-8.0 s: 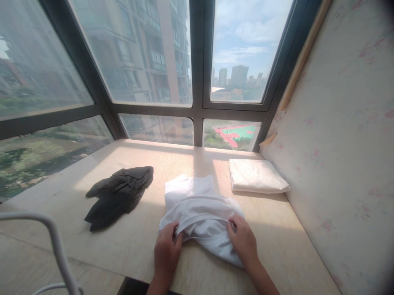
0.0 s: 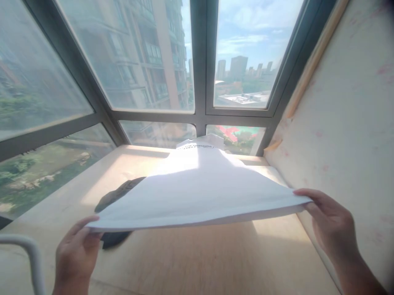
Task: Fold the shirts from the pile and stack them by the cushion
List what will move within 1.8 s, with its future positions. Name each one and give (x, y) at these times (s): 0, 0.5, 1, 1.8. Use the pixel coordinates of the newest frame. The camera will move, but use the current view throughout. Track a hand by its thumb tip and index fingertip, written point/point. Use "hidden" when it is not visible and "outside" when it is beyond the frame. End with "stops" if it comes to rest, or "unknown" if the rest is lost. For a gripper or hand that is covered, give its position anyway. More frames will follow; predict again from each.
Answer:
white sleeveless shirt with black lettering: (198, 187) (202, 224) (201, 231) (202, 225)
right hand: (304, 202)/(295, 194) (286, 279)/(280, 270) (280, 265)/(276, 258) (224, 270)/(217, 246)

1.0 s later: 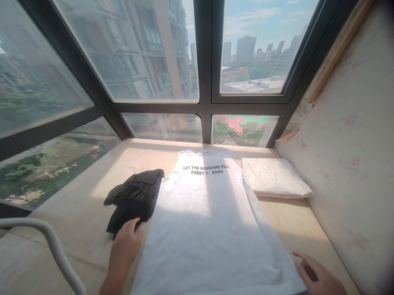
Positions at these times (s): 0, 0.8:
left hand: (147, 228)/(147, 219) (171, 232)/(168, 219)
right hand: (292, 262)/(287, 254) (232, 265)/(224, 241)

